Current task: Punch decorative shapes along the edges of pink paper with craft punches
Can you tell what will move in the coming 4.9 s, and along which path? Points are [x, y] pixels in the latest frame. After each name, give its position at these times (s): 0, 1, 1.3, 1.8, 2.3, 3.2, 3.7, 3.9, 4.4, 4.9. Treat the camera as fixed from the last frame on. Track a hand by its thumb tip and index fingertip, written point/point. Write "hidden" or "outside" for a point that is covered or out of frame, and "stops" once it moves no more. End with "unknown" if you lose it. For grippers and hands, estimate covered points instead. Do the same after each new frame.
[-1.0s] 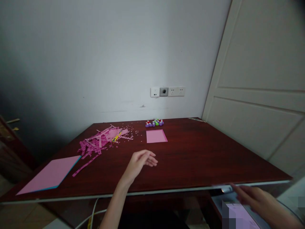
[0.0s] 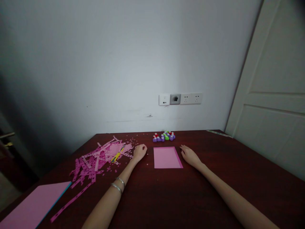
purple craft punch: [155, 139] [155, 139] [155, 139] [155, 139] [155, 133] [163, 139] [166, 138] [168, 139] [172, 139] [179, 141]
left hand: [145, 147]/[147, 149] [154, 141]/[153, 139] [155, 141]/[154, 140] [155, 142]/[154, 140] [156, 135]/[154, 135] [164, 142]/[163, 142] [165, 142]/[166, 140] [165, 142]/[167, 140] [164, 143]/[166, 143] [157, 153]/[156, 149]
right hand: [182, 151]/[180, 147] [183, 151]/[180, 147] [183, 151]/[180, 147] [183, 151]/[180, 147] [183, 151]/[180, 147] [168, 145]/[165, 141] [166, 144]/[165, 139] [166, 143]/[165, 141] [170, 142]/[169, 141] [179, 146]/[178, 144]

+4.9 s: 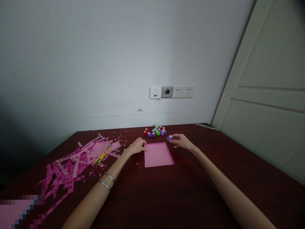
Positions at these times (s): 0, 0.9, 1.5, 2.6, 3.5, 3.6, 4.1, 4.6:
purple craft punch: [170, 137] [168, 139] [169, 138] [168, 139] [165, 143] [165, 144] stops
light pink paper sheet: [157, 155] [157, 155] [155, 149] [157, 151] [158, 155] [158, 157] stops
left hand: [148, 150]/[146, 146] [147, 150]/[147, 145] [145, 142]/[144, 142] [147, 143]/[147, 144] [148, 146]/[148, 146] [148, 147]/[148, 147] [149, 149]/[146, 147] [151, 150]/[147, 148]
right hand: [170, 141]/[169, 139] [167, 143]/[166, 141] [170, 141]/[168, 138] [169, 143]/[167, 140] [166, 146]/[165, 143] stops

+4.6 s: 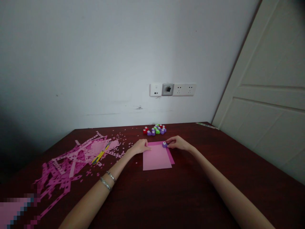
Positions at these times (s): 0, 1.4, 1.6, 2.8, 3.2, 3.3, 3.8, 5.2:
left hand: [151, 149]/[147, 147] [155, 139]/[150, 144] [162, 137]/[158, 143] [169, 142]/[163, 148] [169, 143]/[163, 147] [169, 143]/[162, 147] [169, 142]/[162, 148] [161, 154]/[157, 151]
right hand: [167, 146]/[165, 143] [164, 140]/[170, 146] [162, 142]/[169, 146] unknown

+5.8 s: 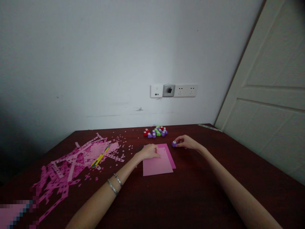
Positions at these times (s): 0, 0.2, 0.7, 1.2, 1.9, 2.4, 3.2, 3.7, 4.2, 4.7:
red craft punch: [145, 134] [145, 134] [145, 134] [145, 134] [145, 133] [148, 133] [157, 144] [161, 146] [164, 144] [163, 147]
left hand: [162, 158]/[157, 155] [162, 158]/[157, 155] [161, 156]/[157, 156] [145, 136]/[144, 132] [146, 136]/[145, 134] [148, 136]/[147, 135] [158, 148]/[157, 145] [162, 149]/[161, 147] [155, 145]/[155, 143] [163, 146]/[163, 145]
right hand: [175, 146]/[174, 143] [177, 147]/[175, 144] [183, 139]/[181, 138] [185, 140]/[182, 141] [185, 140]/[183, 141] [185, 140]/[182, 142] [165, 146]/[163, 143] [164, 150]/[162, 147] [165, 147]/[164, 143] [165, 151]/[163, 148]

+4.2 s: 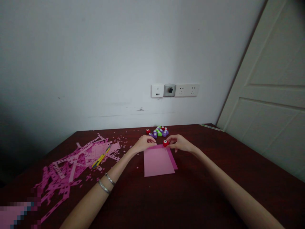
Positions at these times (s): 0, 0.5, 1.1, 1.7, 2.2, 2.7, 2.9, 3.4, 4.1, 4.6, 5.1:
red craft punch: [166, 144] [165, 148] [165, 149] [166, 148] [169, 147] stops
light pink paper sheet: [158, 162] [158, 162] [158, 162] [158, 162] [158, 161] [159, 161] [160, 163] [161, 162] [156, 155] stops
left hand: [157, 145]/[156, 144] [164, 146]/[164, 146] [164, 146]/[165, 147] [154, 143]/[154, 144] [145, 153]/[144, 151] [146, 152]/[144, 151] [148, 151]/[145, 150] [149, 153]/[146, 152] [146, 145]/[145, 145] stops
right hand: [167, 147]/[165, 143] [167, 151]/[165, 148] [167, 152]/[164, 150] [168, 151]/[166, 148] [170, 150]/[168, 147] [172, 151]/[171, 148] [174, 151]/[172, 148] [174, 151]/[172, 148] [173, 150]/[171, 147] stops

